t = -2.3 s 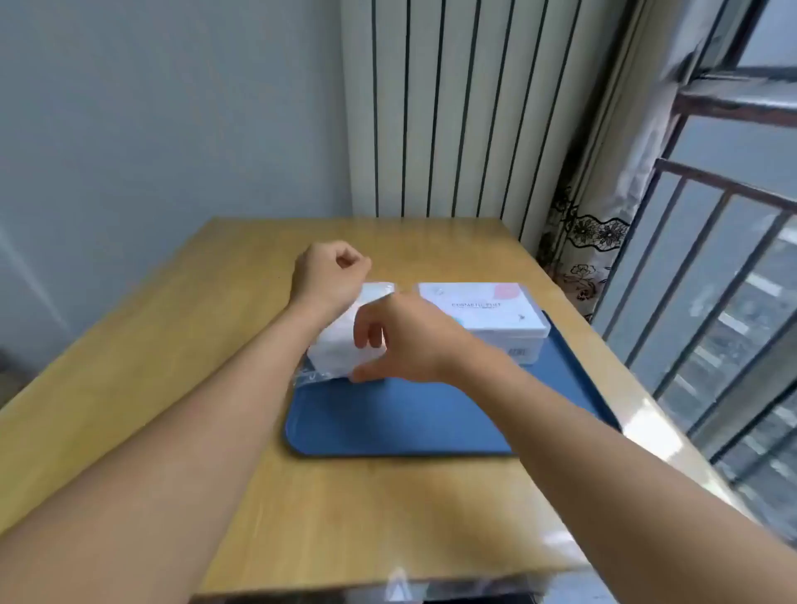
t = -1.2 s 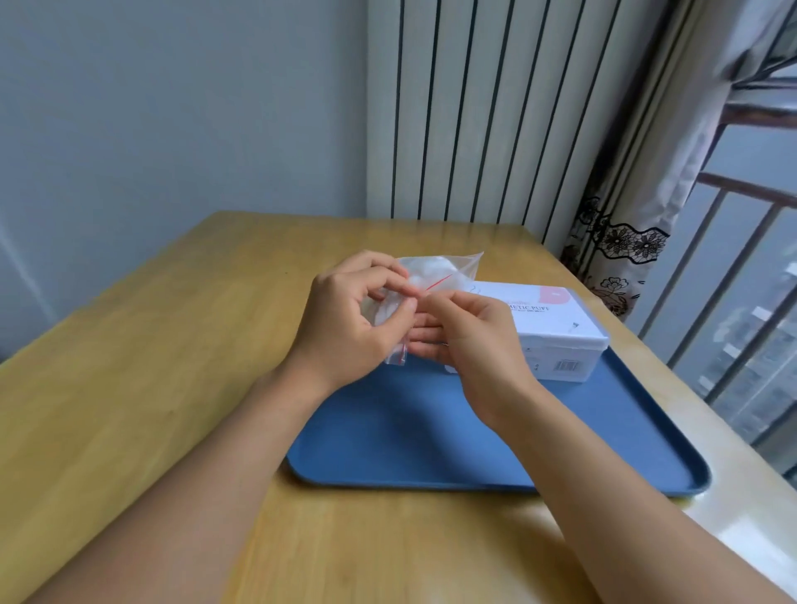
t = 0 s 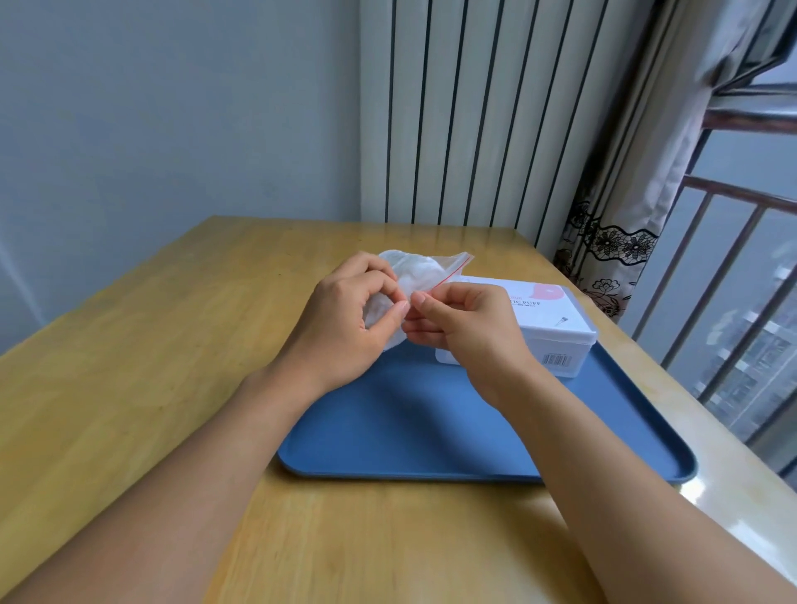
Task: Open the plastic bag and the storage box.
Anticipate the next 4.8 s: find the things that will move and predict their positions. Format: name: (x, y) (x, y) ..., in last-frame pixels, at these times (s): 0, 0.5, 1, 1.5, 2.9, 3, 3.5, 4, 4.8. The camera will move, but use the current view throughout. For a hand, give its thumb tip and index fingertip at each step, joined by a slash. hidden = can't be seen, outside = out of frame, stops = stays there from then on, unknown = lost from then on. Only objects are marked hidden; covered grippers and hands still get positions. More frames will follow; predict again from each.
clear zip bag of cotton tissues: (408, 284) (404, 284) (408, 286) (413, 286) (399, 322) (398, 323) (405, 335) (387, 305) (389, 302)
translucent lidded storage box: (529, 326) (529, 326) (529, 326) (529, 326) (529, 326) (529, 326) (509, 326) (515, 334) (519, 320)
left hand: (401, 305)/(398, 303) (402, 305)/(400, 299) (392, 297)/(392, 302) (393, 286)/(389, 292) (378, 280)/(386, 283) (376, 283)/(380, 281) (415, 348)/(434, 307) (456, 372)/(438, 357) (459, 373)/(467, 306)
right hand: (418, 299)/(413, 315) (418, 304)/(410, 313) (425, 311)/(415, 320) (422, 308)/(411, 314) (439, 357)/(445, 376) (435, 365)/(448, 384) (506, 354)/(495, 291) (510, 348)/(511, 303) (514, 306)/(521, 304)

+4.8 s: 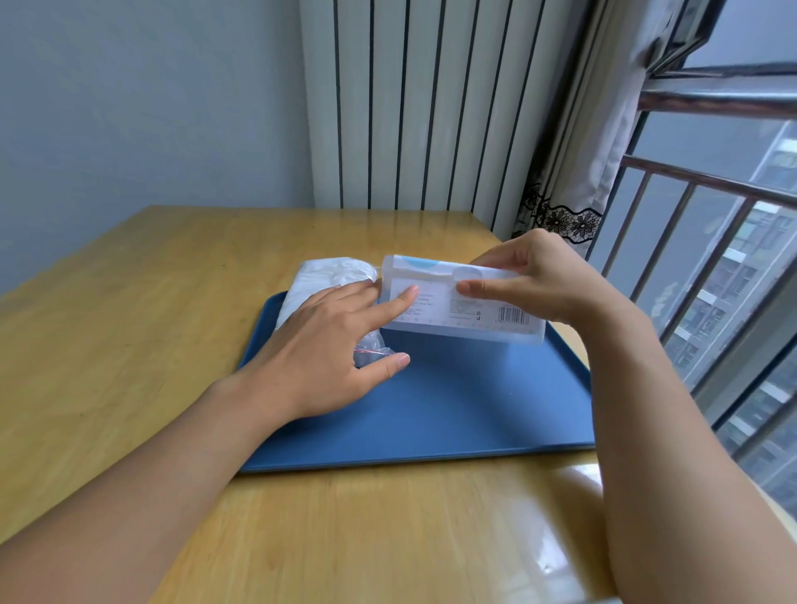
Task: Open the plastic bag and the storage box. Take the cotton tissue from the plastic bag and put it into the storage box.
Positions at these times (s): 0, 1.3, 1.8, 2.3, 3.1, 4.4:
clear zip bag of cotton tissues: (330, 286) (331, 317) (342, 307) (344, 303) (342, 319) (354, 349)
translucent lidded storage box: (463, 299) (505, 338) stops
white cotton tissue stack: hidden hidden hidden (366, 300) (403, 250) (378, 269)
left hand: (404, 355)/(411, 287) (303, 283)/(320, 276) (317, 267)/(324, 278) (340, 315)/(343, 276) (358, 296)/(361, 252) (365, 282)/(374, 254)
right hand: (458, 284)/(466, 283) (373, 325)/(370, 331) (381, 315)/(364, 283) (376, 311)/(371, 277) (401, 254)/(392, 251) (390, 254)/(394, 245)

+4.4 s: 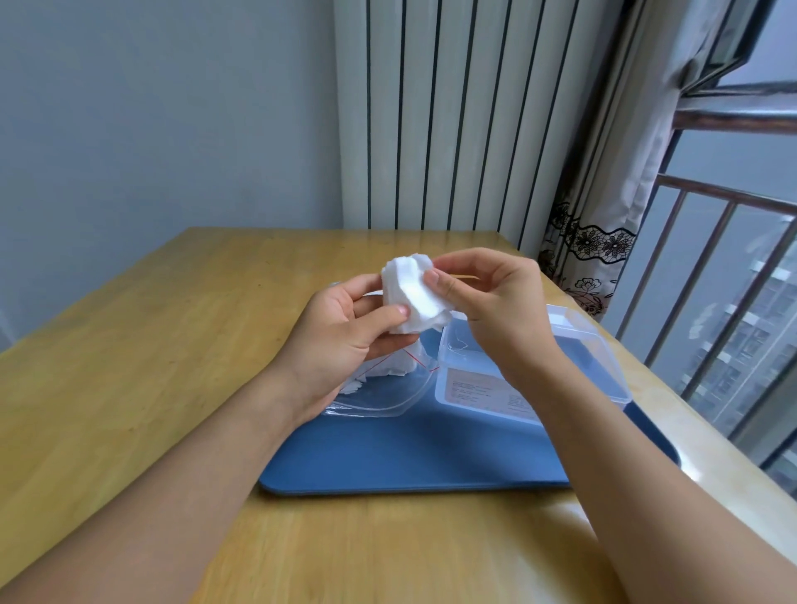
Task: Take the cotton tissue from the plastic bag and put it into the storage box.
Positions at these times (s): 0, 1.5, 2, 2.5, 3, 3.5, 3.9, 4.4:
clear zip bag of cotton tissues: (384, 371) (384, 371) (384, 371) (384, 371) (384, 371) (384, 371) (384, 371) (368, 340)
white cotton tissue stack: (415, 294) (402, 302) (401, 298) (427, 316) (574, 331) (543, 346) (549, 353) (559, 339)
left hand: (402, 306)/(411, 279) (384, 299)/(411, 281) (398, 286)/(412, 271) (428, 305)/(402, 269) (465, 380)/(449, 373) (482, 388)/(453, 391) (486, 391)/(456, 394) (350, 390)/(381, 310)
right hand: (427, 279)/(430, 270) (408, 288)/(432, 254) (413, 260)/(434, 229) (408, 299)/(413, 276) (563, 314)/(594, 321) (529, 337)/(548, 321) (523, 342)/(557, 298) (384, 380)/(391, 386)

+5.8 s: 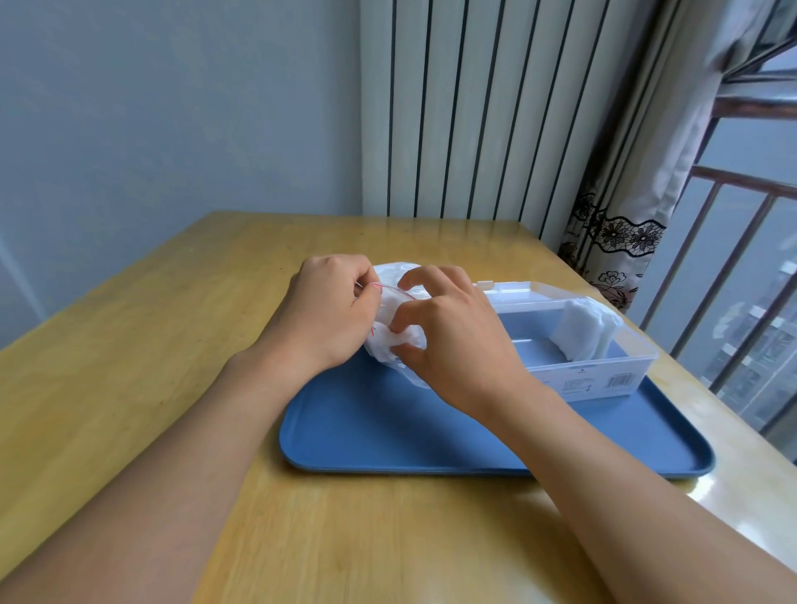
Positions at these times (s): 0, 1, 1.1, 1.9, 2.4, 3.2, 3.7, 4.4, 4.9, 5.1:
clear zip bag of cotton tissues: (389, 318) (417, 351) (417, 351) (417, 351) (417, 351) (417, 351) (417, 351) (417, 351) (410, 322) (402, 315)
white cotton tissue stack: (401, 326) (424, 282) (429, 280) (432, 283) (431, 282) (453, 275) (532, 272) (570, 340) (571, 332) (571, 328)
left hand: (369, 283)/(375, 301) (421, 282)/(424, 260) (426, 291)/(435, 263) (427, 302)/(441, 258) (408, 277)/(428, 260) (439, 292)/(464, 270) (478, 326)/(466, 269) (483, 375)/(494, 321) (387, 302)/(394, 271) (386, 277)/(386, 287)
right hand: (402, 345)/(391, 334) (431, 285)/(450, 244) (437, 284)/(460, 261) (423, 290)/(423, 289) (429, 287)/(429, 276) (415, 260)/(465, 210) (526, 268)/(550, 282) (537, 321)/(581, 289) (459, 279)/(460, 280) (422, 330)/(411, 314)

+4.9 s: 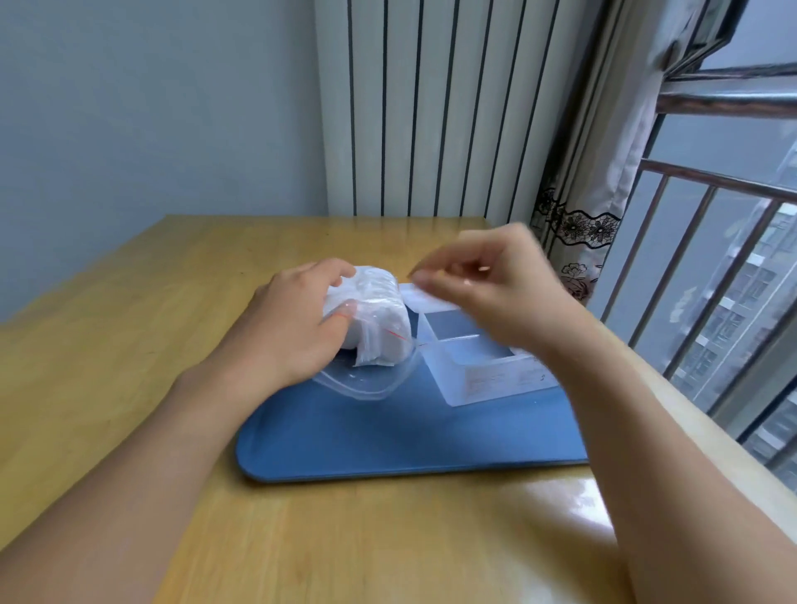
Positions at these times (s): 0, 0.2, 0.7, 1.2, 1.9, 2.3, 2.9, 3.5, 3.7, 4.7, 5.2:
clear zip bag of cotton tissues: (370, 324) (360, 317) (365, 320) (368, 321) (372, 333) (383, 348) stops
white cotton tissue stack: hidden hidden (392, 321) (394, 328) (402, 276) (417, 273) (403, 268) (398, 276) (407, 262) (407, 278) (409, 279)
left hand: (347, 304)/(354, 272) (344, 279)/(345, 289) (361, 276)/(366, 293) (349, 310)/(355, 299) (358, 327)/(357, 295) (386, 273)/(390, 250) (379, 281)/(390, 248) (380, 283)/(393, 264) (372, 270)/(383, 261) (389, 262)/(415, 267) (386, 285)/(418, 270)
right hand: (415, 279)/(416, 279) (384, 331)/(371, 315) (383, 344)/(380, 280) (399, 327)/(382, 304) (410, 285)/(418, 270) (422, 288)/(410, 257) (416, 269)/(396, 273) (412, 266)/(417, 256) (435, 243)/(440, 240) (418, 269)/(411, 264) (421, 269)/(410, 264)

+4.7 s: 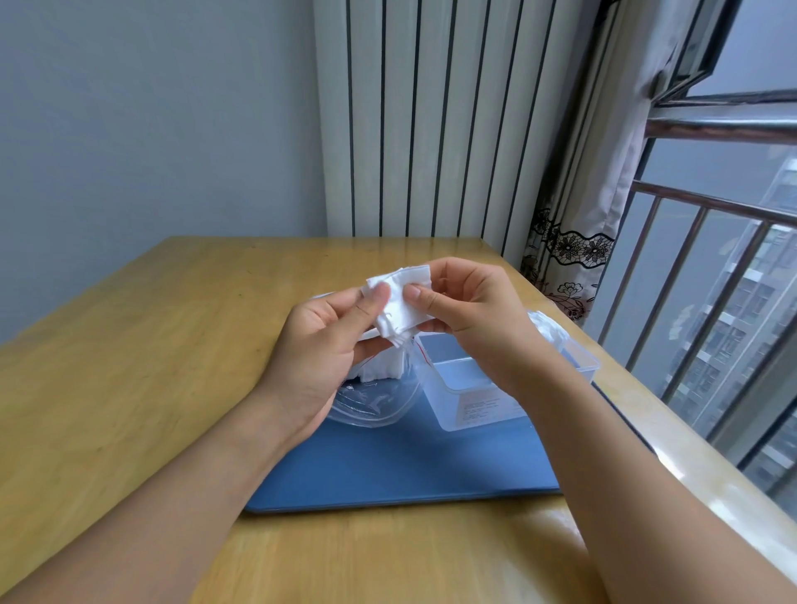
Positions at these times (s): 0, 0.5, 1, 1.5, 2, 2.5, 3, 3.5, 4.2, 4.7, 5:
white cotton tissue stack: (400, 303) (402, 304) (405, 304) (407, 293) (404, 312) (428, 278) (408, 309) (406, 308) (476, 336) (500, 344) (502, 355)
left hand: (382, 288)/(408, 293) (379, 310)/(411, 295) (376, 304)/(407, 293) (373, 300)/(405, 290) (378, 303)/(411, 293) (386, 309)/(392, 287) (386, 309)/(388, 265) (392, 300)/(394, 271) (439, 378)/(449, 339) (444, 412)/(463, 372) (376, 384)/(397, 297)
right hand: (411, 293)/(404, 289) (415, 294)/(403, 289) (411, 288)/(413, 268) (433, 271)/(438, 266) (416, 292)/(420, 284) (462, 260)/(468, 243) (417, 308)/(421, 249) (396, 309)/(389, 299) (475, 328)/(486, 330) (509, 331)/(517, 320) (475, 332)/(509, 310)

